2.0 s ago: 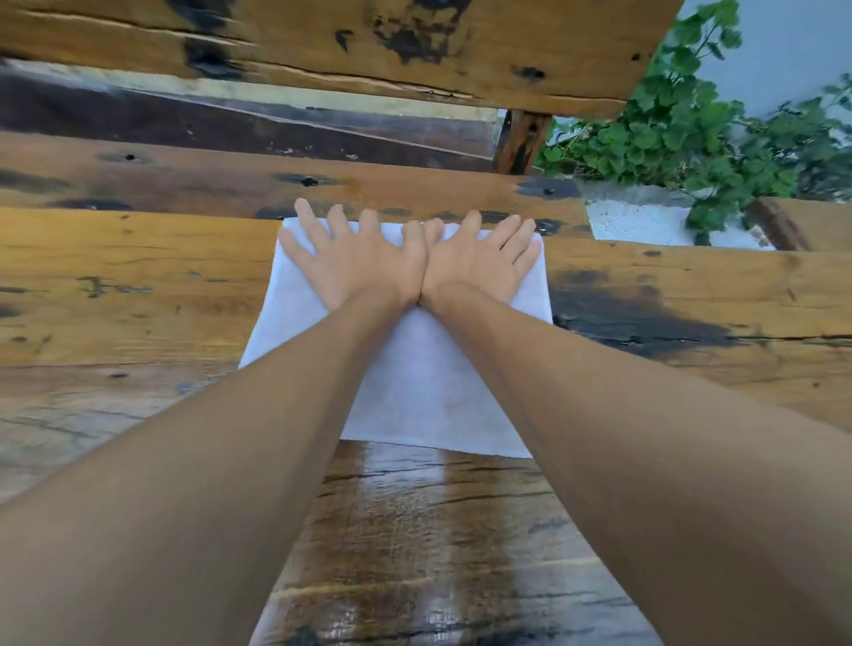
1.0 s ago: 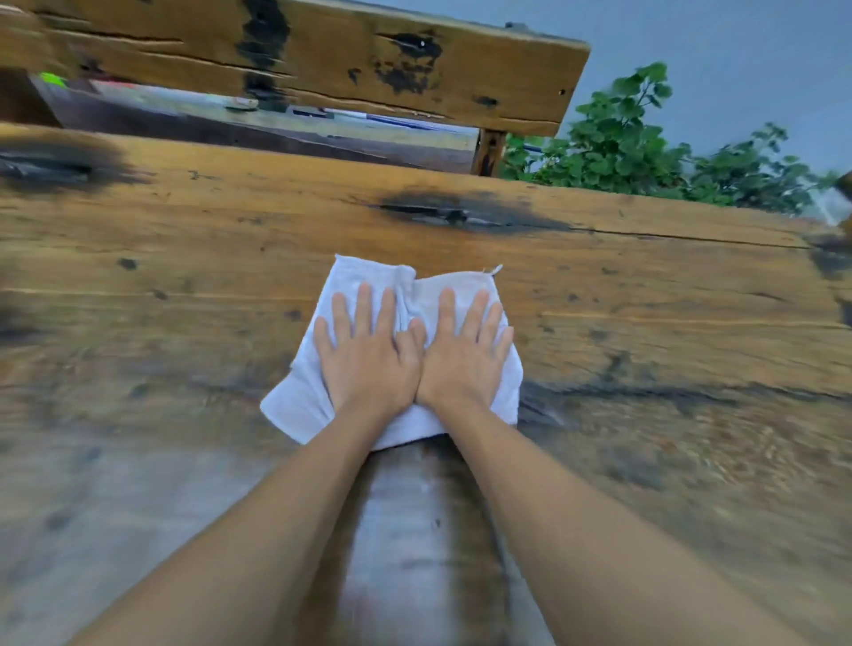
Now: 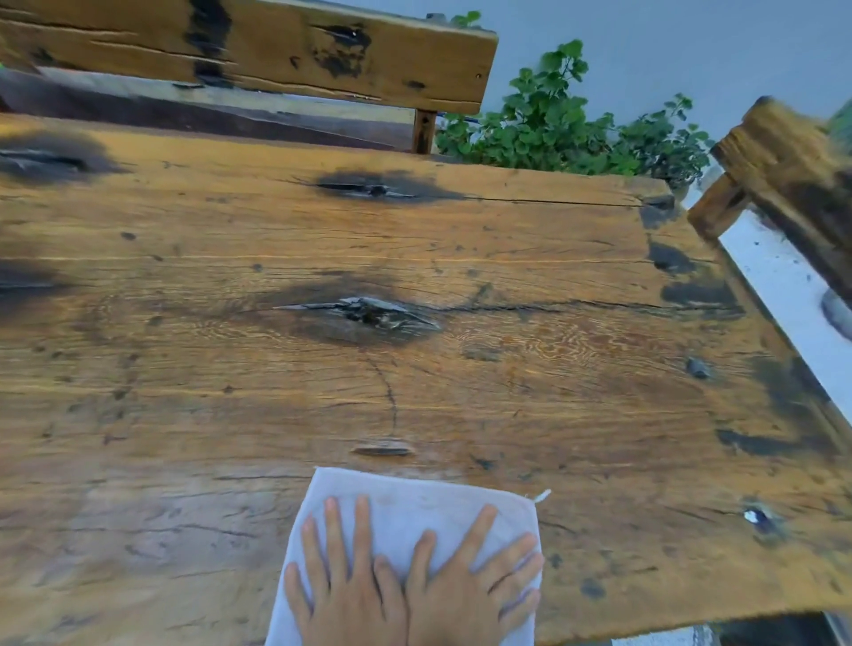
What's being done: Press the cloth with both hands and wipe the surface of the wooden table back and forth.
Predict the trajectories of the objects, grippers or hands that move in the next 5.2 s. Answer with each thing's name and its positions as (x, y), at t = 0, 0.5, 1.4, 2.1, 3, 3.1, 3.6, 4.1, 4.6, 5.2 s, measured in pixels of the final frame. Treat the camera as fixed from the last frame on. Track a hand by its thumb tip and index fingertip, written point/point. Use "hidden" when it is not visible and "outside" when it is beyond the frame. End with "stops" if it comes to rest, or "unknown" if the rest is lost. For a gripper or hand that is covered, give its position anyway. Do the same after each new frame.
white cloth: (413, 579) (427, 398) (425, 209) (429, 195) (515, 404) (532, 442) (587, 571) (570, 476) (545, 347) (527, 252)
left hand: (422, 544)/(362, 496) (410, 354)/(387, 325) (426, 156)/(398, 133) (429, 151)/(395, 141) (514, 372)/(466, 343) (530, 409)/(478, 375) (563, 553)/(505, 515) (542, 436)/(490, 412) (520, 307)/(476, 294) (510, 206)/(474, 192)
right hand: (433, 517)/(470, 514) (442, 347)/(491, 335) (442, 163)/(469, 159) (439, 163)/(469, 155) (520, 365)/(550, 341) (537, 400)/(568, 374) (613, 533)/(645, 515) (585, 422)/(625, 418) (556, 296)/(596, 293) (541, 204)/(575, 201)

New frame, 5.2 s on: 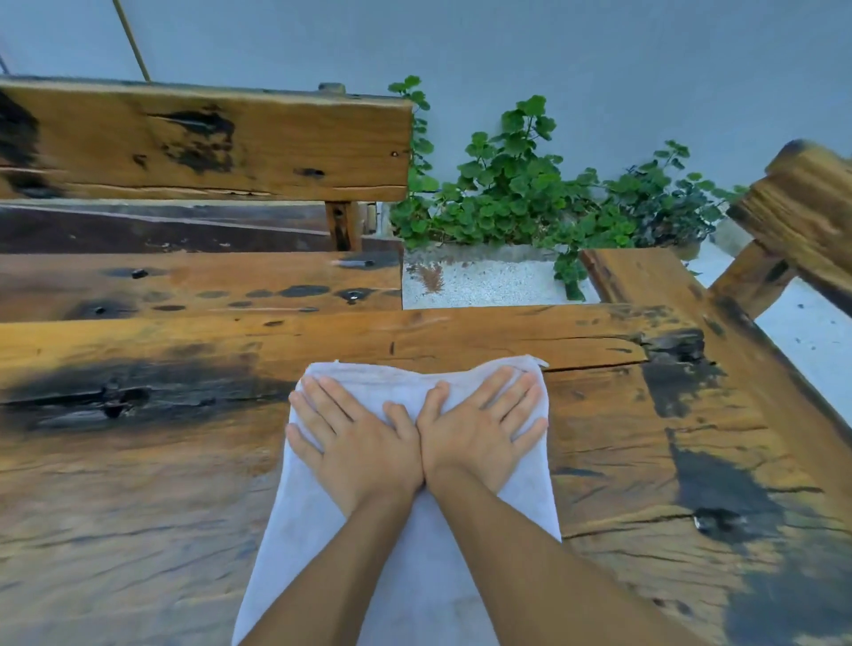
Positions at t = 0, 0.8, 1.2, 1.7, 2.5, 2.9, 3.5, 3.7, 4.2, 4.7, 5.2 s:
white cloth: (418, 503) (420, 374) (431, 437) outside hidden outside (591, 471) (580, 405) (568, 376) (617, 478) outside
left hand: (381, 409)/(314, 383) (407, 308)/(381, 283) (432, 407)/(429, 378) outside outside outside (575, 385)/(536, 349) (571, 325)/(532, 299) (573, 307)/(535, 289) (620, 453)/(586, 408) outside
right hand: (449, 388)/(516, 373) (443, 300)/(472, 288) (444, 401)/(453, 361) outside outside outside (611, 376)/(654, 352) (600, 319)/(634, 299) (592, 303)/(618, 286) (642, 439)/(666, 399) outside

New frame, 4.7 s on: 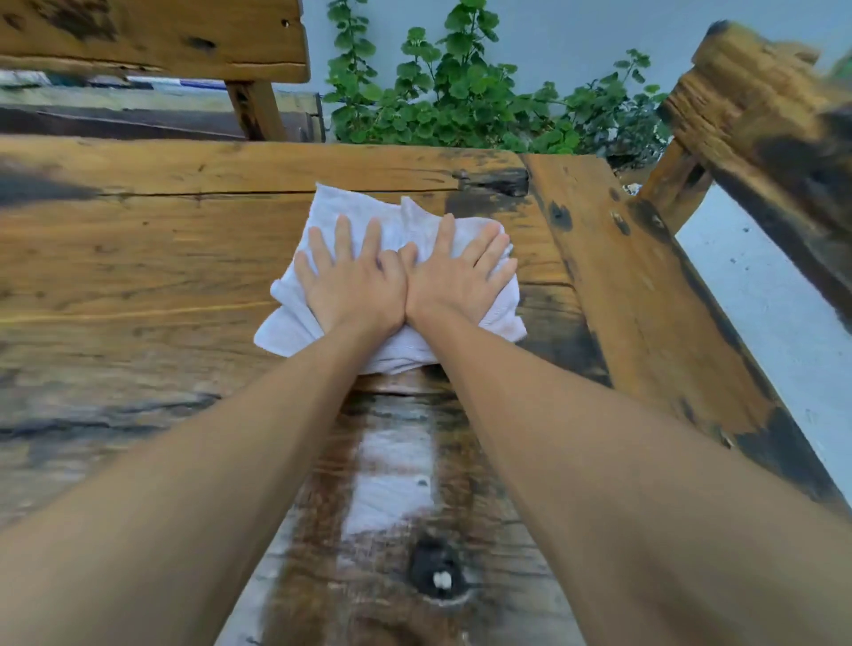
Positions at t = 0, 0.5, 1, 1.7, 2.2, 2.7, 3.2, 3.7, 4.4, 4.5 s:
white cloth: (397, 286) outside outside outside (496, 399) (467, 253) (460, 232) (459, 305) outside outside
left hand: (382, 251)/(369, 220) outside unknown
right hand: (416, 246)/(454, 217) outside/(534, 640) outside outside/(725, 644) (516, 296)/(571, 265) (486, 163)/(522, 141) (479, 151)/(508, 132) (455, 248)/(508, 219) outside outside

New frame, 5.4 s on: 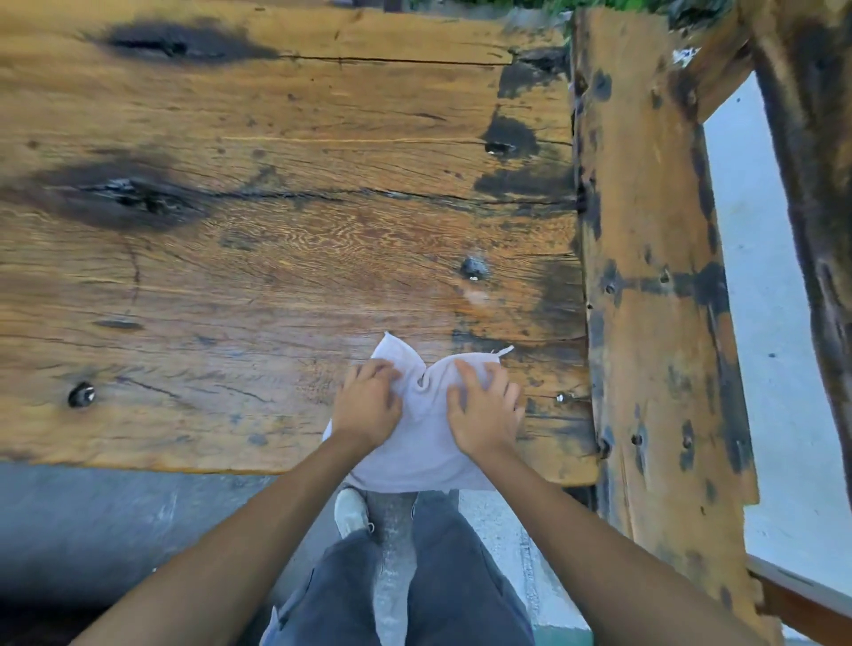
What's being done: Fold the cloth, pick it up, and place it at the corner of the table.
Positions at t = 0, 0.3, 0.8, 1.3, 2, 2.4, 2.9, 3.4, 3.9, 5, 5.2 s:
white cloth: (421, 420) (423, 425) (406, 397) (398, 205) (380, 351) (391, 327) (392, 329) (390, 327) (359, 320) (338, 331) (324, 348)
left hand: (391, 396)/(396, 372) (392, 358)/(415, 342) (324, 335)/(315, 324) (267, 185)/(258, 172) (272, 358)/(282, 357) (309, 283)/(308, 283) (306, 287)/(310, 287) (452, 308)/(454, 315) (414, 256)/(418, 282) (325, 336)/(307, 338) (311, 348)/(325, 350)
right hand: (454, 388)/(462, 362) (491, 374)/(490, 341) (516, 327)/(517, 326) (538, 211)/(539, 202) (494, 380)/(491, 374) (484, 291)/(487, 290) (461, 355)/(485, 354) (458, 357)/(472, 359) (368, 337)/(374, 293) (354, 342)/(354, 328) (345, 359)/(338, 327)

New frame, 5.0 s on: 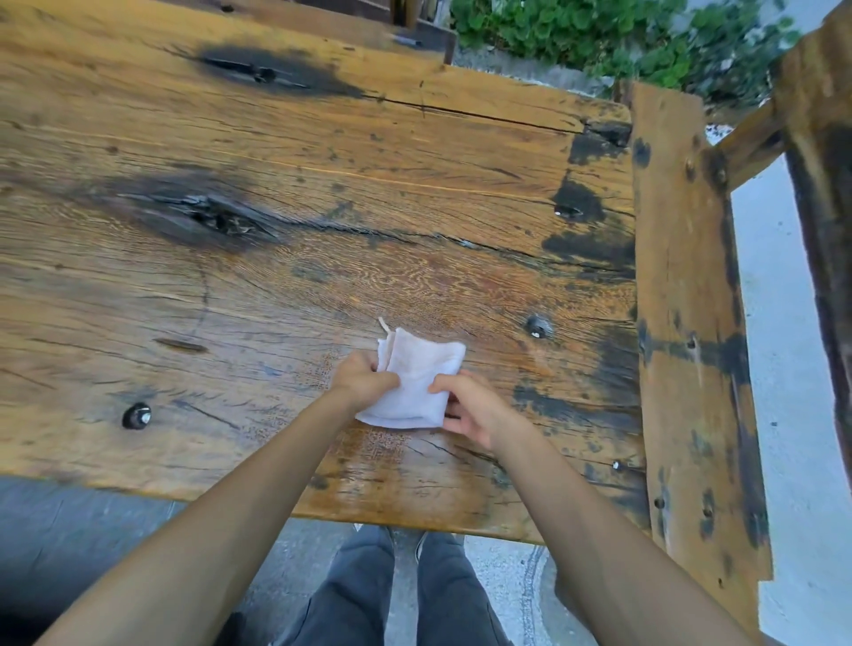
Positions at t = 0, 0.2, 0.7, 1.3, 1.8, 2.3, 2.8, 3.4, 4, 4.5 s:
white cloth: (413, 381) (401, 398) (247, 415) outside outside outside outside outside outside outside
left hand: (398, 383)/(382, 385) (388, 397)/(395, 397) (233, 433)/(236, 391) outside outside outside outside outside outside outside
right hand: (430, 395)/(426, 379) (427, 415)/(415, 378) (291, 422)/(255, 369) outside outside outside outside outside outside outside

